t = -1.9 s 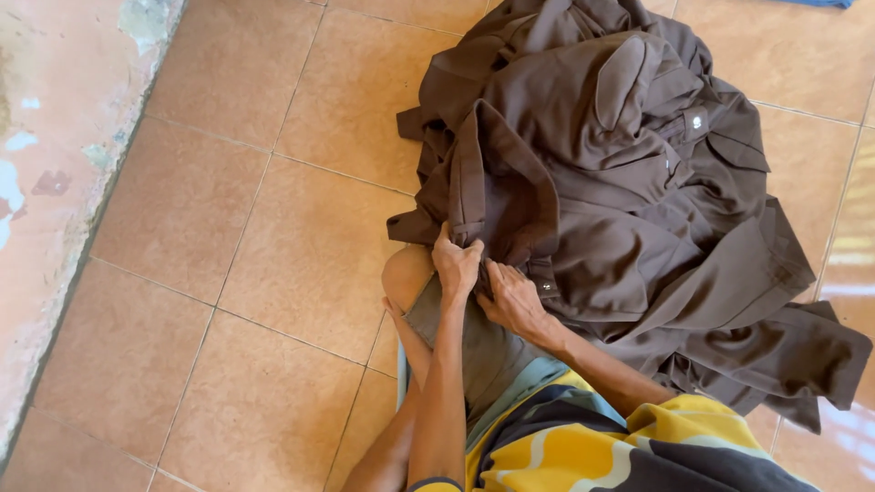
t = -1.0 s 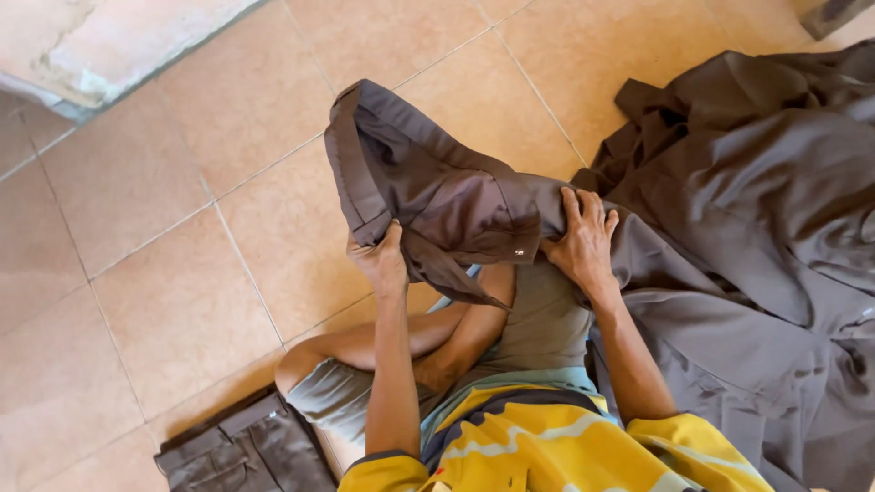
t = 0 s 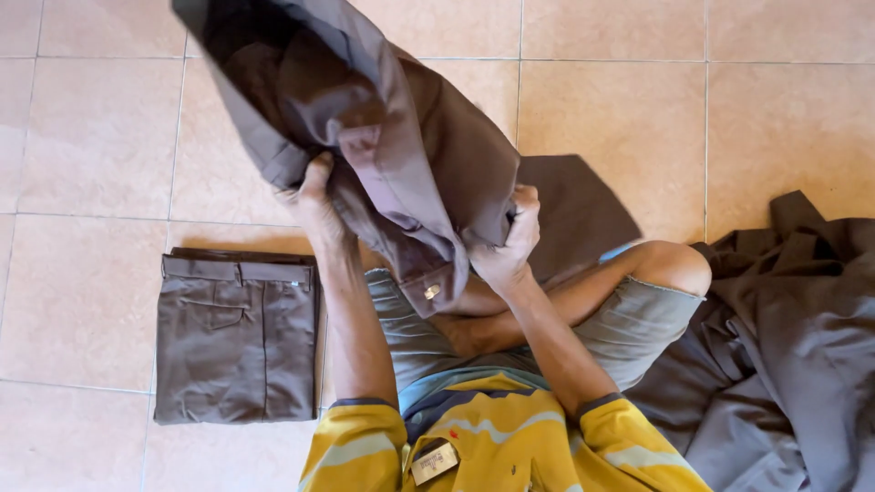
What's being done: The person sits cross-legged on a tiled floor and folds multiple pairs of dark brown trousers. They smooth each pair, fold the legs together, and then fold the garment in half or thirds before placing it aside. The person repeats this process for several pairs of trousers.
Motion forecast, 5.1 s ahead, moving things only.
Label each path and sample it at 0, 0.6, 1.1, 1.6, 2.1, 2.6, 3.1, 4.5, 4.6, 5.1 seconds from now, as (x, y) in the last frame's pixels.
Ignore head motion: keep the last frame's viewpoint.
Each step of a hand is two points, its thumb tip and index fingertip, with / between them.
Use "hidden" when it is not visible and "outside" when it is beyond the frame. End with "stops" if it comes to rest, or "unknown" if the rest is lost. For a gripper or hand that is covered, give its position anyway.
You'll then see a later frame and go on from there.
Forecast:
dark brown trousers: (410, 157) (519, 174) (497, 177) (496, 180) (500, 183) (507, 179) (503, 178) (474, 180) (473, 178) (508, 183)
left hand: (334, 144)/(308, 134) (520, 267)/(494, 224) (402, 217)/(409, 200) (488, 228)/(479, 210) (484, 248)/(464, 214) (503, 229)/(518, 217) (545, 268)/(540, 217) (382, 192)/(392, 199) (384, 171)/(393, 174) (549, 214)/(558, 195)
right hand: (477, 214)/(499, 209) (541, 260)/(552, 256) (521, 280)/(510, 252) (548, 212)/(554, 218) (546, 226)/(553, 217) (531, 252)/(552, 199) (547, 260)/(559, 228) (525, 267)/(523, 263) (532, 259)/(533, 260) (559, 279)/(568, 245)

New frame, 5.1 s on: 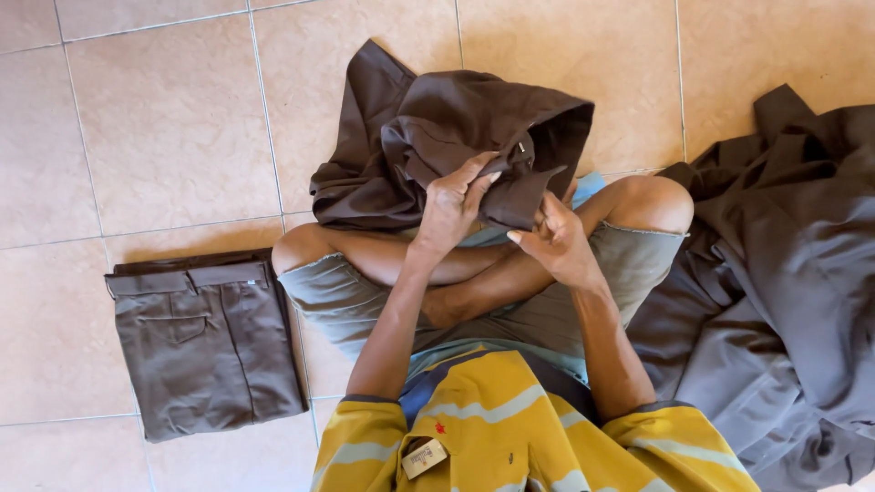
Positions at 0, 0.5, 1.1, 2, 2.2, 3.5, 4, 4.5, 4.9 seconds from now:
dark brown trousers: (444, 144) (438, 147) (429, 147) (423, 123) (409, 97) (446, 101) (443, 103) (439, 101) (435, 99)
left hand: (492, 173)/(499, 150) (481, 188)/(493, 173) (482, 188)/(490, 172) (397, 113)/(387, 112) (296, 114)/(293, 124) (269, 181)/(254, 188) (268, 178)/(261, 183) stops
right hand: (519, 239)/(523, 200) (505, 199)/(509, 184) (501, 196)/(508, 183) (421, 223)/(407, 199) (522, 149)/(516, 151) (539, 148)/(553, 113) (498, 117)/(492, 93) (431, 188)/(424, 168) (450, 137)/(440, 131)

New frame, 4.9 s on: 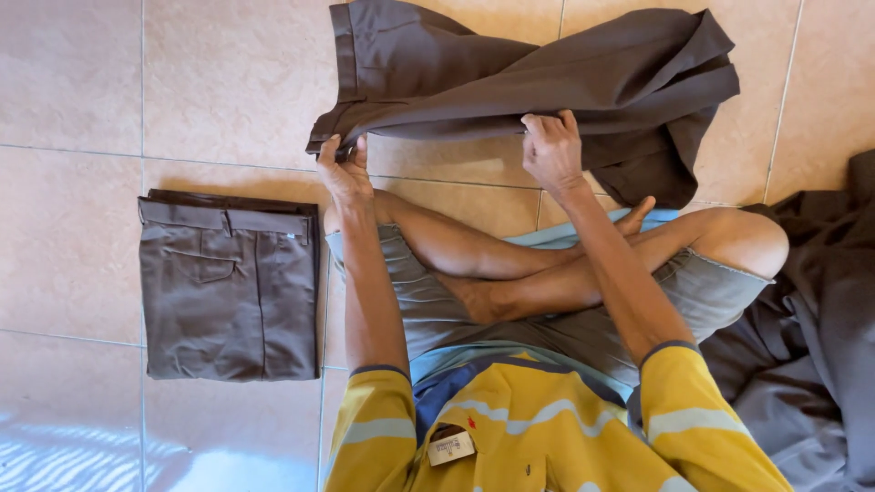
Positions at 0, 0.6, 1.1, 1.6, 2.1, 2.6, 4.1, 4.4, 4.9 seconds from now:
dark brown trousers: (530, 87) (536, 103) (533, 93) (552, 35) (525, 99) (527, 98) (528, 98) (528, 88) (515, 78)
left hand: (337, 134)/(333, 134) (334, 141)/(332, 139) (338, 140)/(339, 138) (330, 141)/(324, 122) (341, 141)/(332, 134) (346, 139)/(336, 135) (557, 175)/(552, 122) (445, 113)/(462, 87) (351, 66)/(366, 31)
right hand: (533, 131)/(525, 122) (610, 163)/(680, 114) (651, 117)/(654, 101) outside (623, 174)/(627, 151) (632, 165)/(643, 138) (575, 142)/(573, 141) (601, 136)/(609, 113) (671, 79)/(690, 48)

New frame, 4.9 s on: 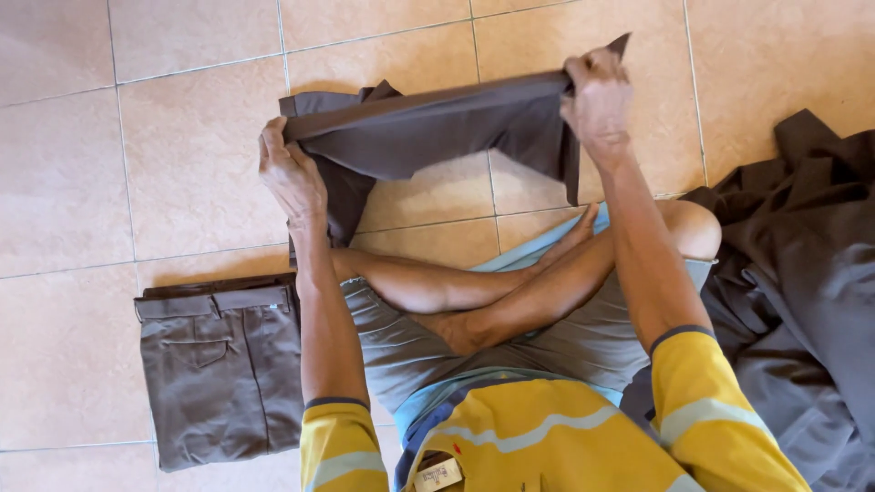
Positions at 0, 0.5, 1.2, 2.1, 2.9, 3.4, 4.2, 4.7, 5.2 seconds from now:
dark brown trousers: (424, 130) (449, 135) (428, 152) (414, 156) (418, 156) (415, 157) (419, 152) (410, 146) (422, 152)
left hand: (278, 150)/(282, 122) (328, 240)/(329, 219) (391, 214)/(379, 182) (404, 207)/(397, 193) (395, 190)/(373, 194) (357, 208)/(355, 202) (389, 210)/(378, 214) (542, 116)/(542, 92) (417, 218)/(416, 212)
right hand: (567, 99)/(571, 72) (560, 185)/(553, 155) (573, 171)/(601, 155) (526, 194)/(530, 158) (514, 175)/(533, 147) (494, 145)/(505, 126) (486, 113)/(496, 88) (544, 97)/(548, 67) (590, 152)/(596, 149)

